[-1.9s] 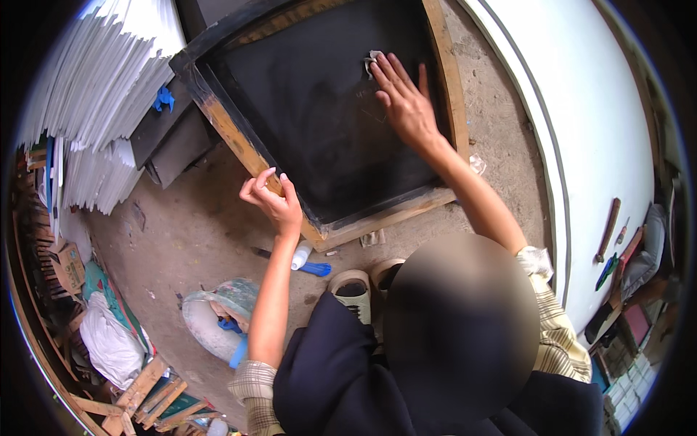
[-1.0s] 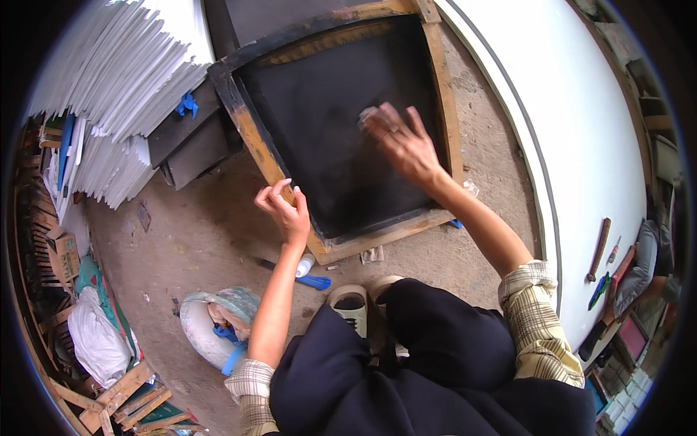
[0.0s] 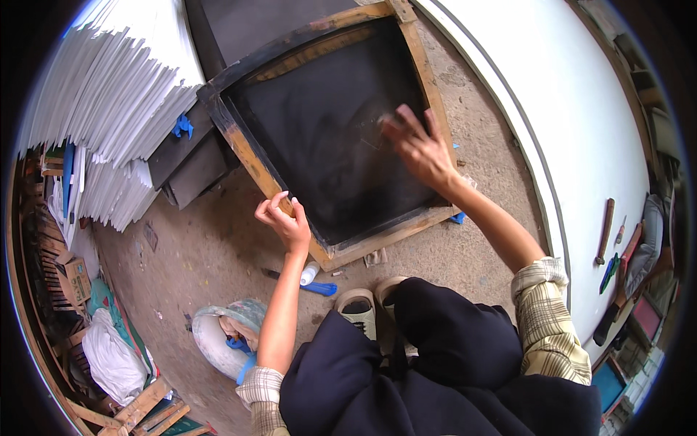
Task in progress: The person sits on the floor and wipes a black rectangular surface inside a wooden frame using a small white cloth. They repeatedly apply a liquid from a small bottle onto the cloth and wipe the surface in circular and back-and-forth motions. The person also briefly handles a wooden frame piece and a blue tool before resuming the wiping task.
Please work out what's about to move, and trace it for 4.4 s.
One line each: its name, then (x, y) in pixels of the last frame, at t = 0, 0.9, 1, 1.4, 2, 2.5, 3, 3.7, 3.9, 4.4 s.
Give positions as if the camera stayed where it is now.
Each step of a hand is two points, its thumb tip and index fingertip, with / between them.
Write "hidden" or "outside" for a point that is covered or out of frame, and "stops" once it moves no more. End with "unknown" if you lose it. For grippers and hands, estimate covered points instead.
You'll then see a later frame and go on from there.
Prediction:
small stained cloth scrap: (387, 123) (367, 156) (379, 139) (366, 149) (366, 114) (359, 134) (353, 175) (344, 182) (391, 112) (388, 109)
right hand: (402, 150)/(389, 129) (383, 178)/(371, 154) (394, 164)/(383, 140) (381, 176)/(367, 158) (383, 139)/(369, 115) (379, 153)/(364, 134) (376, 192)/(355, 177) (371, 183)/(349, 169) (397, 141)/(391, 113) (394, 141)/(388, 113)

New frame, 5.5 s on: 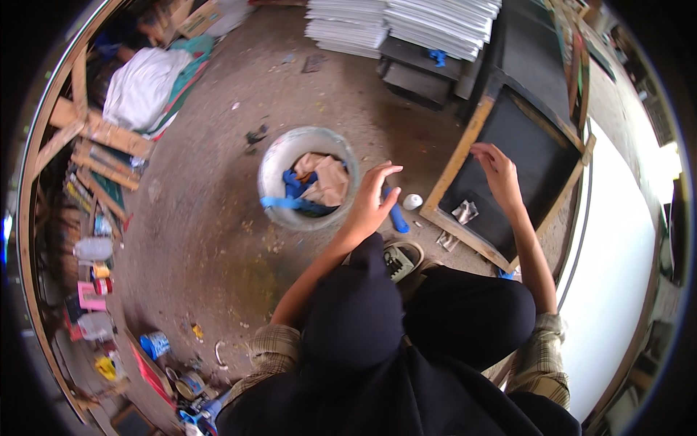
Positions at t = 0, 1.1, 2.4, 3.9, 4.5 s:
blue-handled knife: (395, 214) (395, 214) (380, 176) (368, 168) (357, 169)
large beige-white rag: (323, 179) (325, 179) (333, 176) stops
left hand: (396, 192)/(395, 169) (322, 161)/(324, 146) (344, 159)/(354, 148) (351, 154)/(366, 141) (346, 148)/(359, 137)
right hand: (479, 155)/(473, 146) (345, 166)/(340, 154) (381, 189)/(386, 175) (376, 182)/(375, 162) (369, 187)/(370, 167)

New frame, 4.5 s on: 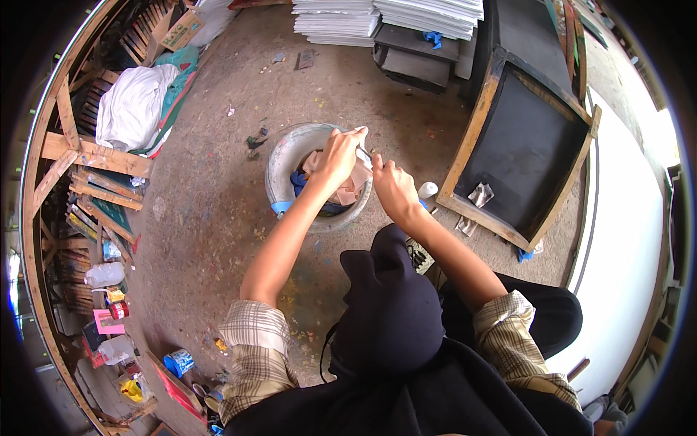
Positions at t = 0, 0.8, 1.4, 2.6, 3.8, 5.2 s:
small white cloth scrap: hidden hidden hidden hidden (372, 140) (514, 167)
blue-handled knife: (370, 162) (373, 159) (401, 173) (408, 149) (404, 180) (402, 185)
large beige-white rag: (348, 174) (352, 173) (359, 160) (361, 156) (344, 166) (344, 166)
left hand: (355, 141)/(366, 128) (354, 144)/(366, 125) (366, 137)/(365, 131) (375, 127)/(386, 110) (372, 139)/(372, 129) (468, 143)/(471, 125)
right hand: (383, 179)/(381, 158) (383, 171)/(384, 160) (390, 141)/(387, 152) (410, 158)/(424, 160) (398, 178)/(409, 175) (497, 191)/(512, 168)

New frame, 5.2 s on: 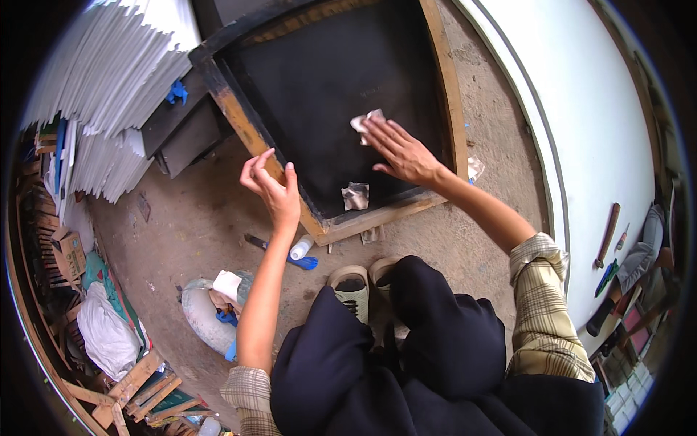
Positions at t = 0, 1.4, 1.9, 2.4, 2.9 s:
small white cloth scrap: (367, 123) (390, 92) (366, 83) (360, 120) (381, 94)
right hand: (374, 166)/(363, 131) (397, 117)/(388, 92) (382, 107)/(365, 89) (385, 129)/(367, 111) (393, 120)/(379, 93)

